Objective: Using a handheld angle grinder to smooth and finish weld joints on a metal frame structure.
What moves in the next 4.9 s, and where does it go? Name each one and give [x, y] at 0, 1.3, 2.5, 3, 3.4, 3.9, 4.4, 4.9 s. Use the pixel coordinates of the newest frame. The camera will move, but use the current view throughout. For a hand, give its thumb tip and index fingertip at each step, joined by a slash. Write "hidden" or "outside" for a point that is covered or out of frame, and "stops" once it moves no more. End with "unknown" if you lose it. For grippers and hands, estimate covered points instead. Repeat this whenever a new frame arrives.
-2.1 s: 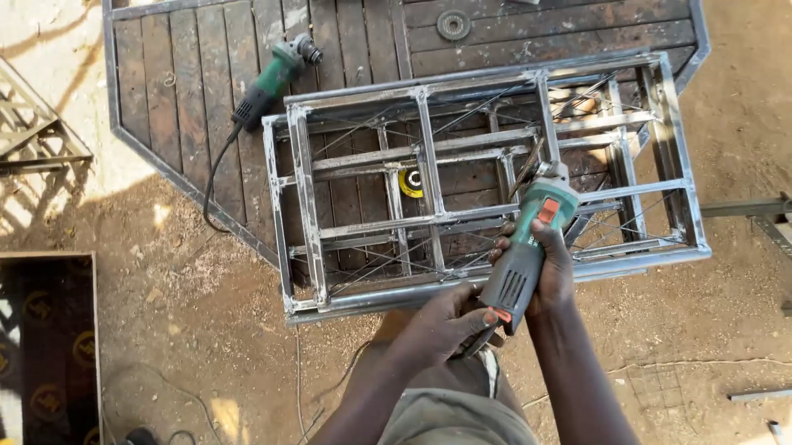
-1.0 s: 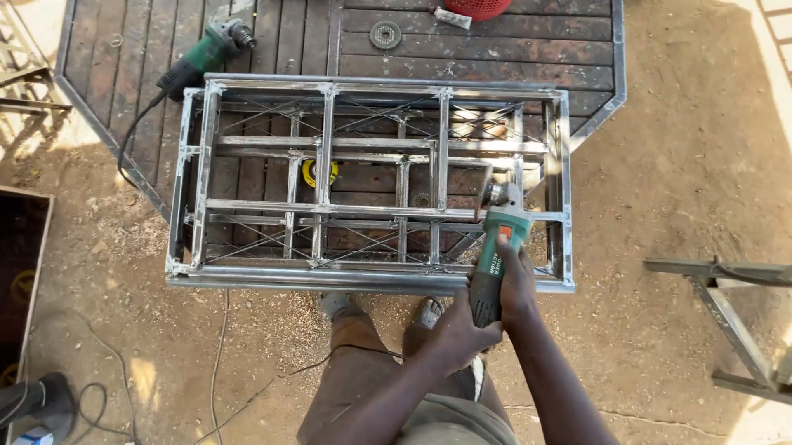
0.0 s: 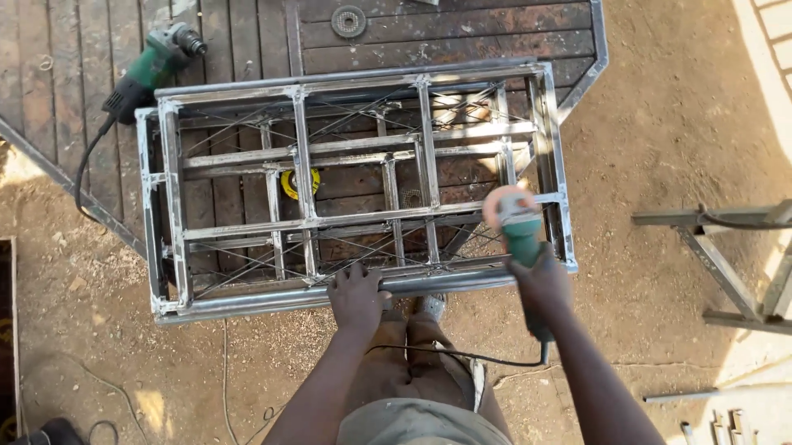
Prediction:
green angle grinder with pink sanding disc: [523, 247] [416, 250] [463, 247] [457, 245] [369, 249] [314, 240] [196, 290] [170, 273]
left hand: [387, 296]/[377, 282] [376, 294]/[356, 281] [364, 298]/[347, 287] [361, 297]/[345, 285] [287, 324]/[279, 321] [274, 343]/[277, 344] [252, 350]/[260, 343] [249, 300]/[259, 308]
right hand: [504, 262]/[530, 253] [414, 278]/[434, 251] [451, 273]/[479, 255] [448, 274]/[474, 252] [361, 275]/[387, 258] [307, 270]/[329, 244] [198, 318]/[206, 277] [184, 302]/[181, 265]

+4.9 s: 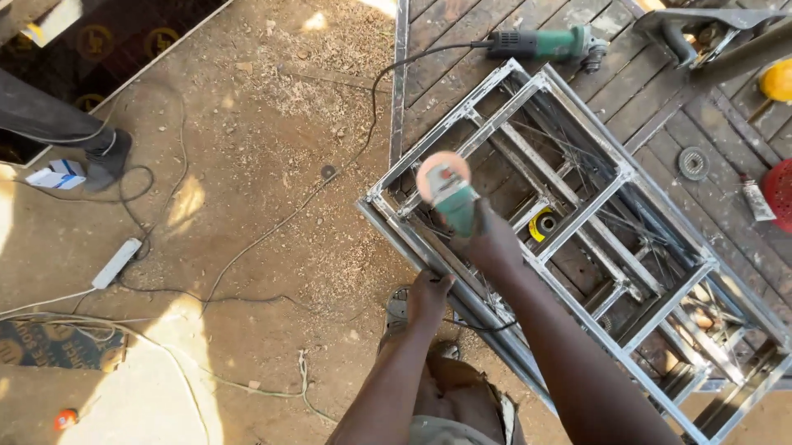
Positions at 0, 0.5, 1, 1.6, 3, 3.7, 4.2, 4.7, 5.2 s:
green angle grinder with pink sanding disc: [459, 213] [441, 222] [437, 229] [458, 212] [584, 104] [589, 95] [589, 100] [578, 88] [572, 93]
left hand: [451, 274]/[438, 280] [455, 272]/[443, 276] [458, 272]/[445, 277] [452, 272]/[440, 280] [439, 267]/[434, 234] [433, 253]/[435, 237] stops
right hand: [447, 244]/[469, 215] [438, 252]/[456, 222] [436, 261]/[453, 227] [453, 243]/[473, 214] [568, 119]/[605, 93] [570, 106]/[601, 98] [570, 115]/[597, 109] [561, 112]/[592, 92] [560, 110]/[594, 86]

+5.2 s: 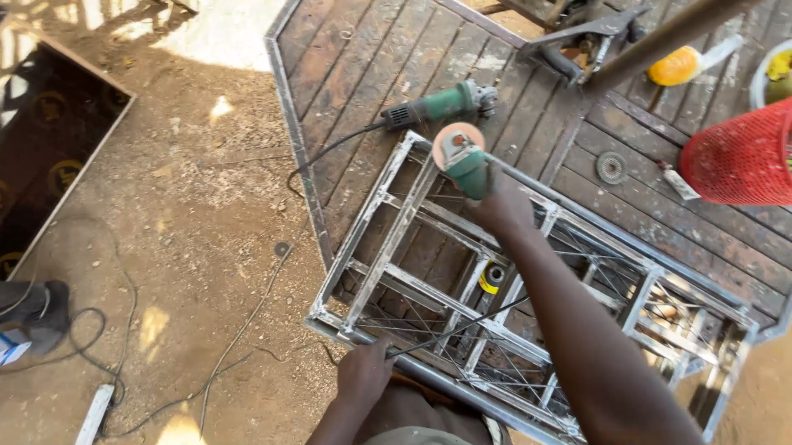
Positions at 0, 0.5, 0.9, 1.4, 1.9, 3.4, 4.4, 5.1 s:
green angle grinder with pink sanding disc: [470, 177] [609, 273] [581, 241] [580, 243] [589, 244] [633, 271] [784, 375] [749, 356]
left hand: [395, 362]/[389, 338] [394, 368]/[391, 347] [395, 366]/[393, 348] [392, 368]/[393, 345] [394, 367]/[393, 344] [526, 315]/[505, 302] [505, 307]/[492, 302] [500, 307]/[490, 300]
right hand: [464, 198]/[489, 162] [588, 270]/[618, 282] [559, 246]/[589, 248] [558, 259]/[588, 255] [566, 259]/[594, 255] [619, 290]/[644, 277] [789, 376]/outside [717, 347]/[745, 359]

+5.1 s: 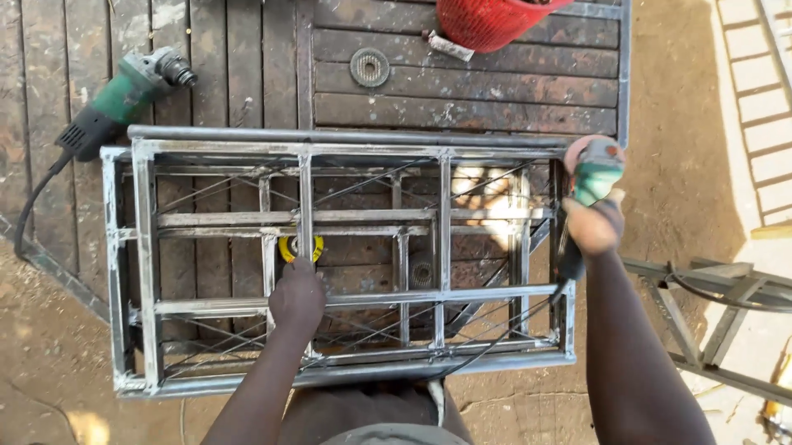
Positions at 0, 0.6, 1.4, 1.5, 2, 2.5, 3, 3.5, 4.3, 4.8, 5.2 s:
green angle grinder with pink sanding disc: [589, 192] [571, 193] [531, 183] [510, 181] [574, 197] [588, 211] [589, 244] [599, 416] [592, 418] [560, 349] [469, 349]
right hand: [559, 198]/[588, 196] [552, 204]/[594, 199] [510, 201]/[546, 188] [485, 216]/[524, 194] [561, 200]/[572, 208] [562, 214]/[589, 212] [585, 250]/[578, 250] [579, 408]/[606, 420] [575, 407]/[604, 425] [533, 355]/[568, 352] [452, 372]/[481, 343]

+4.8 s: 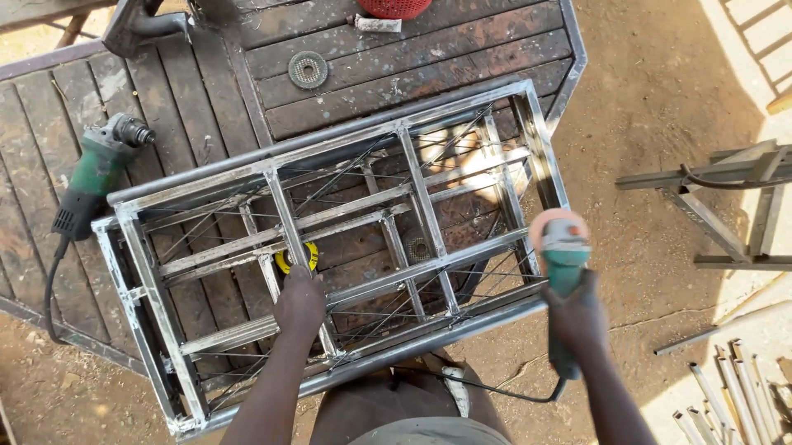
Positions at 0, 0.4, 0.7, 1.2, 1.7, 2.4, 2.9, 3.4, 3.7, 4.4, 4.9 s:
green angle grinder with pink sanding disc: [564, 274] [475, 300] [432, 200] [436, 165] [439, 153] [435, 153] [431, 156] [435, 150] [436, 158] [438, 317] [575, 281]
left hand: [320, 279]/[310, 285] [319, 278]/[310, 287] [320, 279]/[310, 285] [320, 276]/[312, 281] [322, 279]/[314, 284] [324, 278]/[315, 281] [323, 278]/[313, 282] [324, 278]/[312, 280] [322, 277]/[312, 281] [315, 276]/[311, 281] [304, 326]/[289, 305]
right hand: [538, 288]/[574, 276] [463, 325]/[486, 292] [413, 221]/[436, 198] [420, 185]/[453, 163] [424, 173]/[455, 149] [419, 172]/[449, 154] [421, 173]/[448, 147] [425, 170]/[452, 143] [423, 179]/[451, 158] [442, 347]/[455, 312] [555, 293]/[587, 278]

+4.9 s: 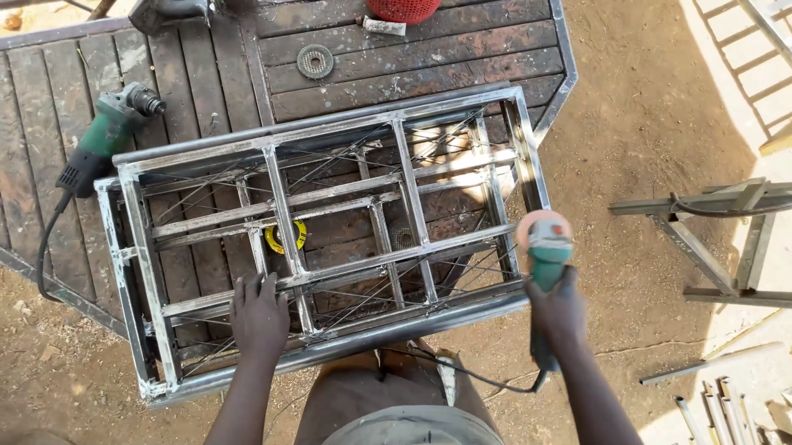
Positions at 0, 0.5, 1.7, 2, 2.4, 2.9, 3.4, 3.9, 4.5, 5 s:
green angle grinder with pink sanding disc: [546, 272] [521, 278] [493, 356] [490, 390] [514, 404] [568, 402] [533, 361] [498, 299] [457, 319] [444, 311]
welded rectangular metal frame: [346, 237] [346, 237] [346, 237] [352, 223] [365, 220] [415, 292] [444, 280] [431, 258] [406, 237] [405, 235]
left hand: [283, 298]/[272, 277] [283, 312]/[272, 288] [285, 178]/[260, 144] [306, 140]/[291, 111] [289, 157]/[277, 132] [234, 313]/[208, 321] [329, 308]/[301, 303] [332, 222]/[301, 204] [351, 210]/[304, 183] [350, 208]/[297, 192]
right hand: [525, 282]/[558, 271] [506, 297]/[532, 268] [468, 365]/[495, 361] [465, 401]/[495, 394] [490, 410]/[513, 410] [549, 398]/[564, 400] [516, 372]/[534, 357] [484, 315]/[506, 302] [444, 336]/[463, 325] [435, 329]/[453, 304]

